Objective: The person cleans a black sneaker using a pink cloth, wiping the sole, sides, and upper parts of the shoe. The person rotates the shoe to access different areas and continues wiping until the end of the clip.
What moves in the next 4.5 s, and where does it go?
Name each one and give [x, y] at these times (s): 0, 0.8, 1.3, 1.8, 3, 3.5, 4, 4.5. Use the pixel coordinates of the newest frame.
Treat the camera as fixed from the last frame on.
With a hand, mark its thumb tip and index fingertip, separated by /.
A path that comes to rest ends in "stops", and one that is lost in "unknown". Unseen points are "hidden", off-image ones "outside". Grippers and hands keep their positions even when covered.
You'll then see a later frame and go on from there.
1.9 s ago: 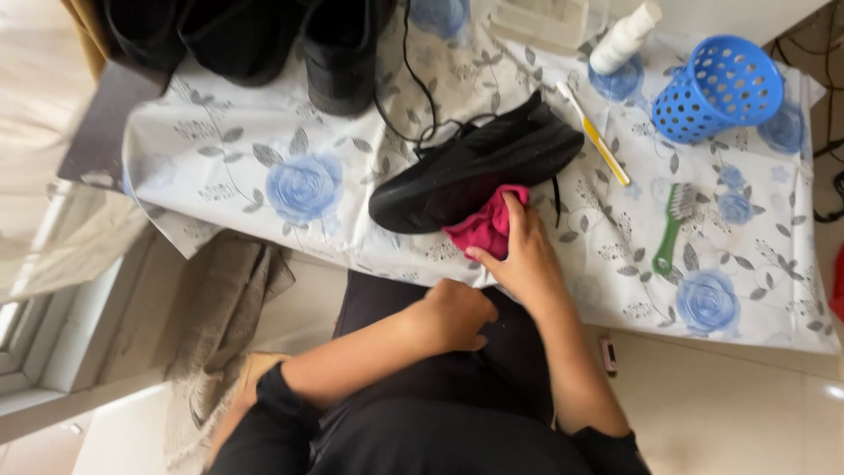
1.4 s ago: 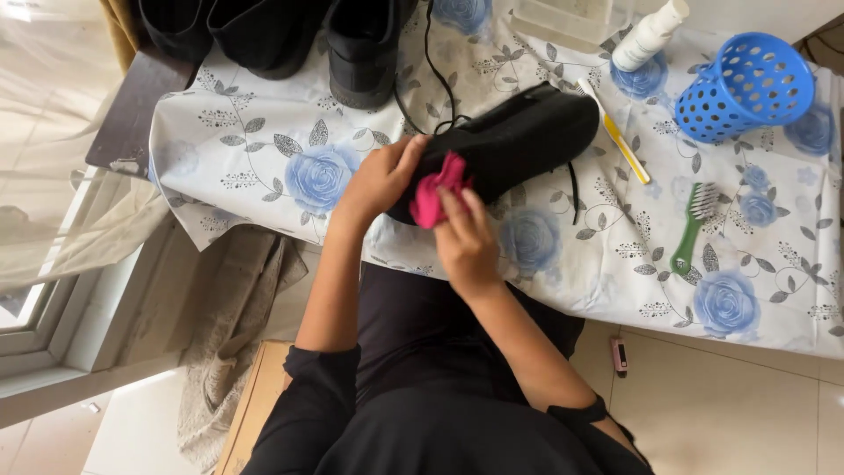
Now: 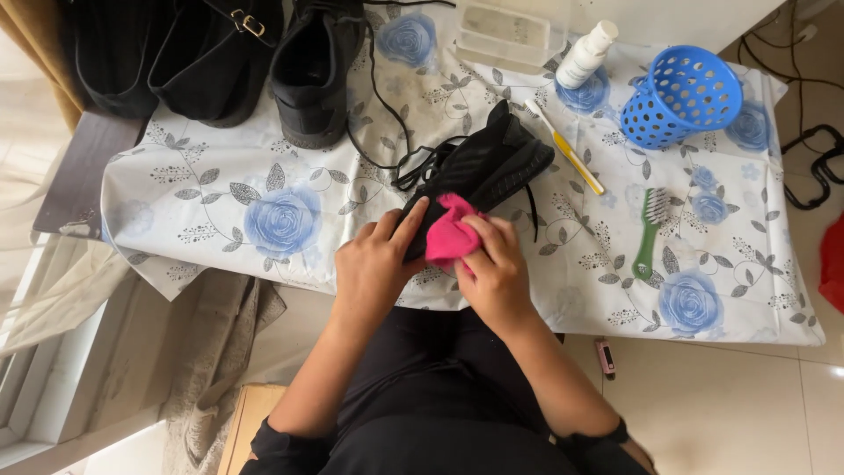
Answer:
black lace-up sneaker: [472, 178] [489, 170] [487, 182] stops
pink cloth: [451, 230] [615, 174] [458, 239] [376, 263] [429, 191] [425, 210] [525, 203] [510, 144]
left hand: [423, 258]/[425, 201] [449, 230]/[467, 220] [436, 265]/[386, 190] [409, 256]/[368, 202] [431, 267]/[379, 186] [439, 260]/[386, 196] [444, 261]/[425, 197] [443, 261]/[421, 209]
right hand: [458, 242]/[454, 243] [610, 183]/[614, 153] [464, 254]/[460, 254] [398, 272]/[380, 257] [433, 205]/[418, 192] [428, 230]/[407, 213] [506, 209]/[526, 188] [477, 132]/[476, 126]

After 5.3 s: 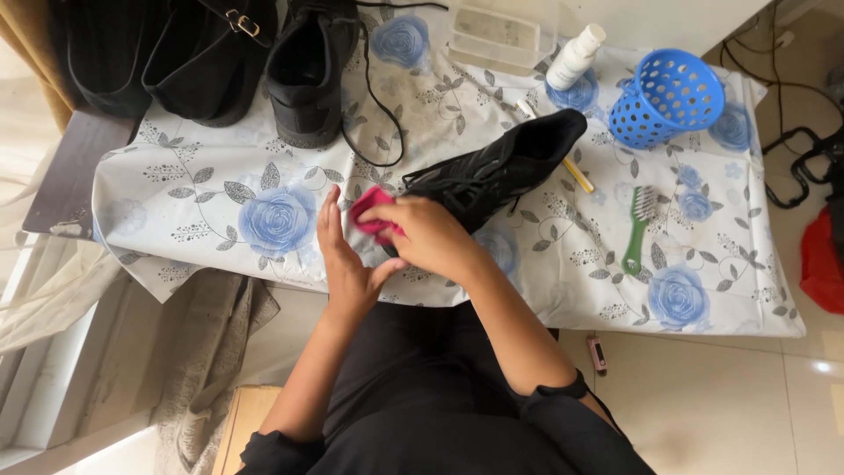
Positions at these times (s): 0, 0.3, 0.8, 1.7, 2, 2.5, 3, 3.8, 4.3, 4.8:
black lace-up sneaker: [485, 179] [485, 179] [499, 181] [481, 198] [480, 198] [483, 194] [486, 191] [489, 194] [483, 156] [472, 125]
pink cloth: [374, 214] [449, 247] [606, 243] stops
yellow and white toothbrush: [568, 164] [568, 164] [568, 164] [568, 164] [569, 161] [571, 155] [572, 149] [613, 160] [622, 203] [604, 180]
left hand: [411, 259]/[332, 201] [440, 260]/[438, 238] [475, 199]/[460, 166] [569, 41]/[525, 79] [572, 36]/[584, 17] [502, 156]/[525, 144] [504, 208]/[529, 165] [563, 136]/[563, 114] [488, 196]/[480, 85] [441, 219]/[427, 122]
right hand: [387, 235]/[363, 222] [439, 251]/[438, 238] [577, 175]/[589, 148] [489, 137]/[490, 98] [582, 91]/[562, 101] [531, 131]/[534, 132] [566, 158]/[581, 127] [614, 201]/[613, 194] [624, 232]/[607, 225] [581, 223]/[628, 196]

